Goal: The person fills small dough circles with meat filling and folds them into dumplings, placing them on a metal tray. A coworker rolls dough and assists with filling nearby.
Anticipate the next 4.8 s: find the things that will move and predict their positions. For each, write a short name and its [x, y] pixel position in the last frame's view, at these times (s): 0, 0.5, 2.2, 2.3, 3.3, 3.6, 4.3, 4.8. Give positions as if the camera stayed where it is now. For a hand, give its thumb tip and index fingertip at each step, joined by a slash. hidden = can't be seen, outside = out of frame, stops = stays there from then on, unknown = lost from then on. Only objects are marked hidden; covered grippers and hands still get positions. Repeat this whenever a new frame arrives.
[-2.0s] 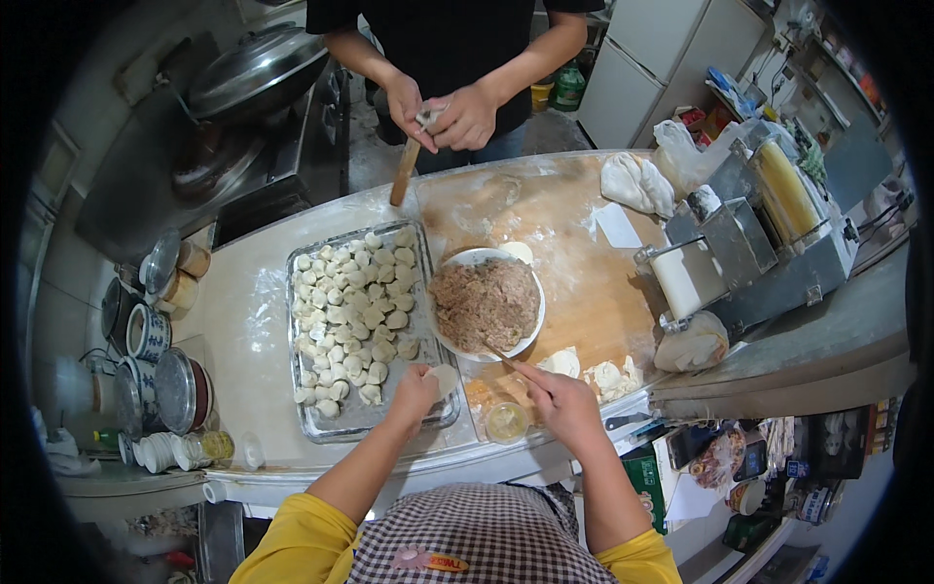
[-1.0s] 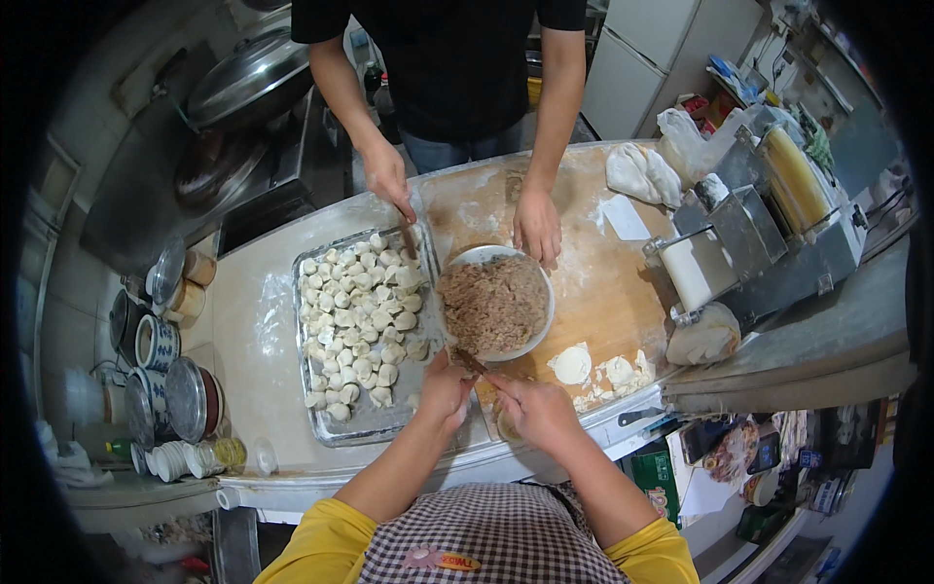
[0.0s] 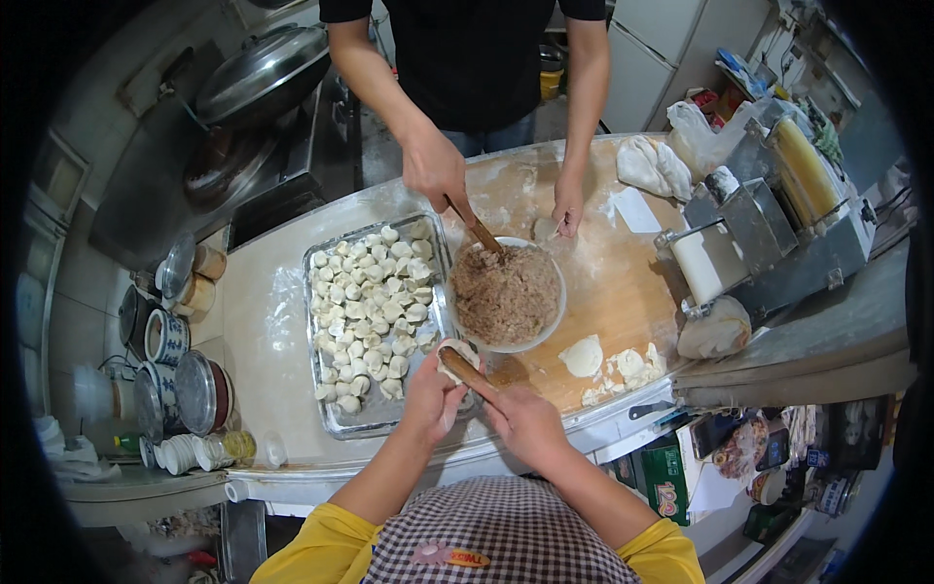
wooden filling spatula: [468, 372] [544, 332] [554, 338] [559, 339] [528, 369] [526, 360] [599, 329] [606, 329]
dumpling wrapper: [457, 359] [505, 394] [507, 389] [507, 389] [505, 434] [468, 414] [430, 394] [430, 394]
dumpling wrapper: [581, 356] [581, 356] [581, 356] [581, 356] [581, 356] [581, 356] [570, 379] [571, 379]
left hand: [454, 374]/[459, 341] [510, 401]/[512, 370] [499, 367]/[526, 368] [500, 367]/[529, 368] [504, 426]/[501, 431] [455, 413]/[458, 403] [493, 408]/[498, 389] [499, 408]/[507, 393]
right hand: [494, 410]/[481, 382] [517, 394]/[520, 386] [527, 390]/[531, 382] [527, 391]/[532, 385] [514, 429]/[518, 425] [525, 411]/[521, 397] [586, 369]/[592, 368] [589, 365]/[595, 363]

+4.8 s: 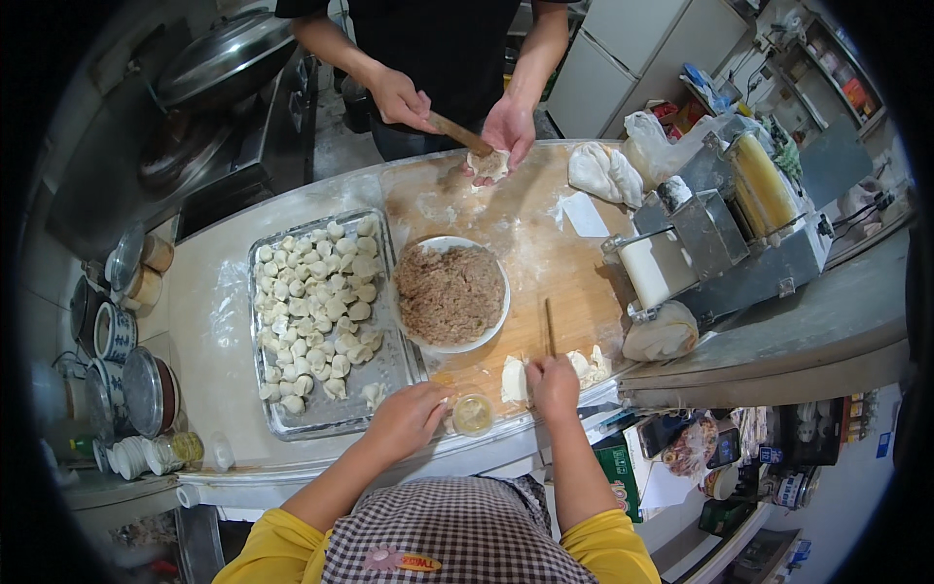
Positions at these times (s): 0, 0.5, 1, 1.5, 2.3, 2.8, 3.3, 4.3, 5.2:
wooden filling spatula: [550, 330] [489, 331] [451, 328] [433, 357] [434, 343] [409, 376] [429, 392] [460, 337] [493, 354]
dumpling wrapper: [515, 380] [467, 383] [407, 361] [411, 358] [406, 348] [385, 360] [400, 355] [447, 387] [458, 420]
left hand: [443, 409]/[451, 393] [454, 391]/[452, 367] [401, 358]/[407, 347] [414, 355]/[420, 332] [407, 353]/[414, 330] [385, 376]/[387, 339] [400, 369]/[400, 331] [449, 384]/[464, 383] [450, 414]/[451, 411]
right hand: [533, 366]/[539, 364] [491, 401]/[495, 394] [474, 355]/[465, 337] [465, 378]/[455, 357] [459, 367]/[448, 346] [434, 411]/[418, 384] [444, 416]/[436, 388] [449, 395]/[446, 372] [467, 410]/[469, 407]

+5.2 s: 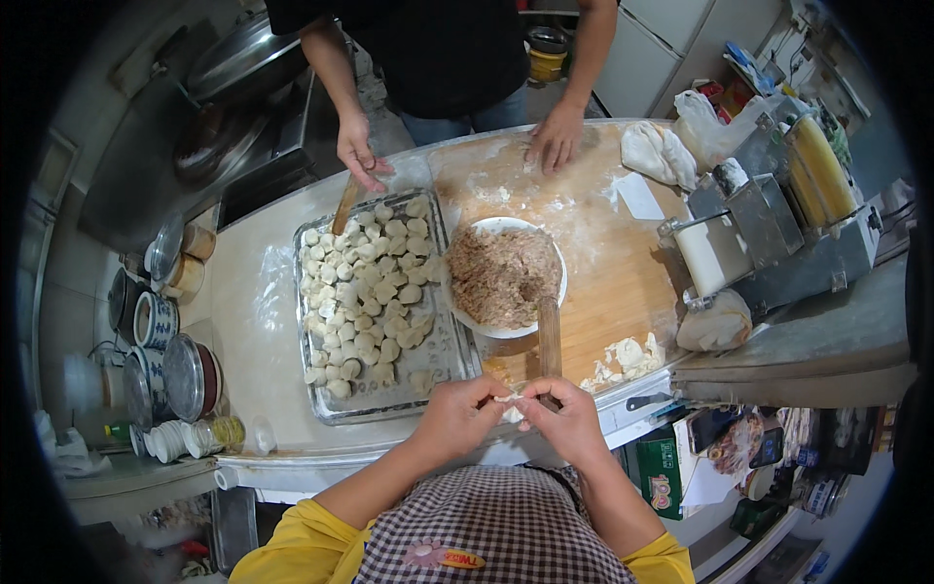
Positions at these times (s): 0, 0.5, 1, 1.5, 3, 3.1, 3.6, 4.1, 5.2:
wooden filling spatula: [549, 340] [516, 363] [525, 352] [588, 336] [585, 336] [584, 333] [572, 332] [580, 356] [687, 456]
dumpling wrapper: [511, 409] [491, 429] [418, 407] hidden hidden hidden hidden hidden hidden
metal tray of dumplings: [378, 307] [378, 307] [378, 307] [378, 307] [381, 302] [380, 286] stops
left hand: [502, 401]/[503, 399] [479, 429]/[485, 423] [411, 409]/[416, 404] [403, 335]/[389, 302] [389, 410]/[398, 398] [393, 400]/[399, 389] [407, 409]/[412, 401] [470, 399]/[475, 403] [685, 275]/[691, 269]
right hand: [520, 398]/[522, 395] [499, 426]/[503, 417] [521, 406]/[516, 378] [592, 362]/[597, 347] [590, 366]/[592, 350] [588, 367]/[592, 351] [576, 366]/[581, 353] [589, 375]/[590, 363] [684, 461]/[673, 461]

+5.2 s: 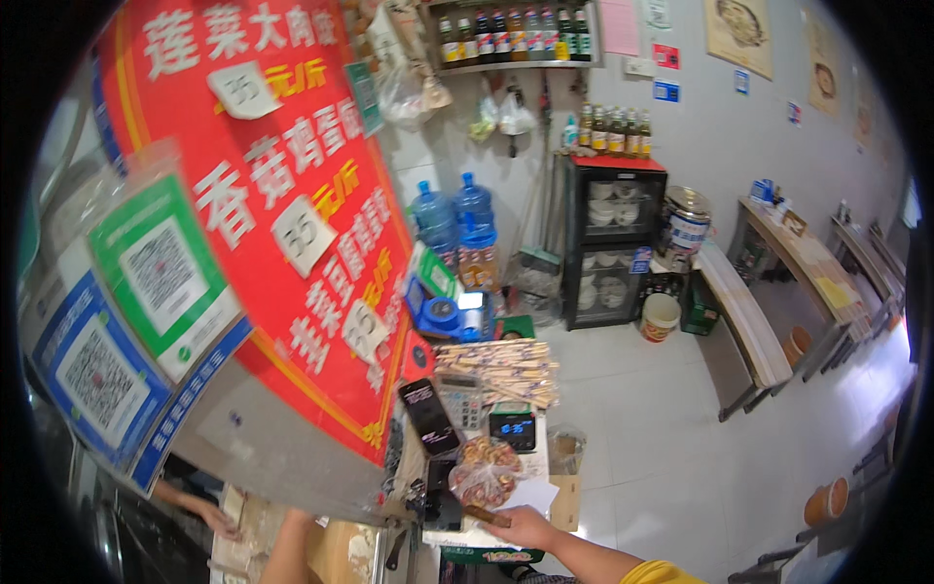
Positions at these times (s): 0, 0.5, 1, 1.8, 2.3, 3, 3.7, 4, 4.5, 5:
wooden filling spatula: [489, 517] [516, 493] [521, 472] [540, 468] [545, 462] [543, 455] [531, 454] [529, 457] [527, 467] outside
left hand: [315, 480]/[315, 471] outside outside outside outside unknown
right hand: [484, 528]/[494, 528] [508, 510]/[520, 518] [511, 491]/[524, 498] [528, 486]/[537, 492] [533, 481]/[543, 488] [532, 474]/[542, 482] [521, 477]/[533, 486] [519, 478]/[530, 486] [517, 486]/[530, 496] outside

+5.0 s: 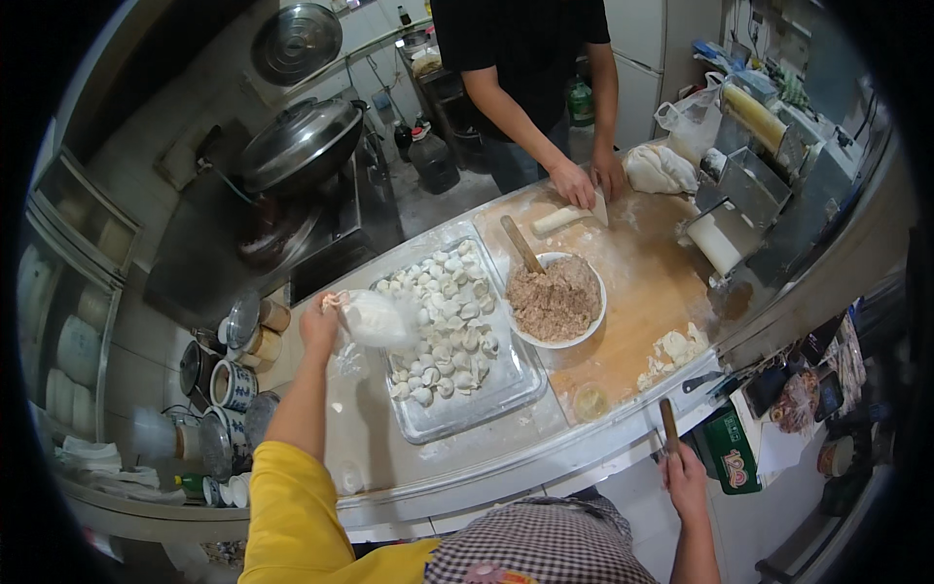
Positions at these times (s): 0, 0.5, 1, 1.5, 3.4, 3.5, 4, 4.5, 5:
wooden filling spatula: [670, 428] [636, 370] [641, 377] stops
metal tray of dumplings: [450, 334] [450, 334] [440, 324] [437, 347] stops
white cloth flour pouch: [378, 320] [330, 369] [320, 363] [320, 363] [318, 345] [321, 342] [386, 315] [414, 327] [368, 359]
left hand: [332, 301]/[334, 295] [311, 362]/[313, 352] [372, 353]/[375, 333] [446, 356]/[442, 330] [309, 332]/[304, 330] [308, 330]/[305, 327] [354, 288]/[353, 287] [385, 306]/[387, 303] [329, 336]/[329, 334]
right hand: [671, 457]/[668, 449] [632, 411]/[634, 389] [493, 398]/[494, 405] [503, 419]/[504, 432] [519, 426]/[531, 431] stops

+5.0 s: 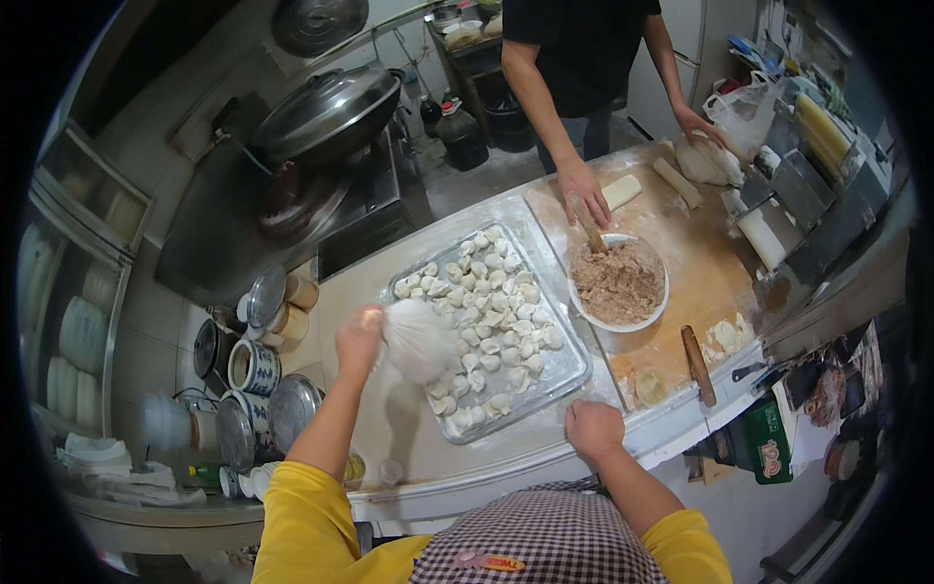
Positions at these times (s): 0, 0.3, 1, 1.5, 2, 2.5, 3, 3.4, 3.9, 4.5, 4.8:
metal tray of dumplings: [486, 333] [486, 333] [483, 330] [484, 321] [484, 318] [487, 323] [498, 328] [498, 340] [500, 334] [507, 344] [506, 343]
white cloth flour pouch: [417, 340] [362, 345] [350, 364] stops
left hand: [373, 315]/[373, 313] [337, 335]/[333, 331] [460, 303]/[443, 280] [522, 348]/[514, 317] [499, 290]/[482, 267] [496, 428]/[499, 416] [479, 441]/[476, 438] [475, 445]/[472, 441] [475, 443]/[472, 439] [471, 411]/[464, 391] [481, 396]/[483, 365]
right hand: [570, 410]/[578, 416] [560, 414]/[566, 422] [539, 405]/[537, 418] [540, 406]/[536, 421] [539, 406]/[535, 420] [557, 410]/[553, 408] [563, 412]/[563, 408] [563, 415]/[562, 415] [566, 411]/[565, 409] [576, 427]/[578, 425] [577, 424]/[579, 423]

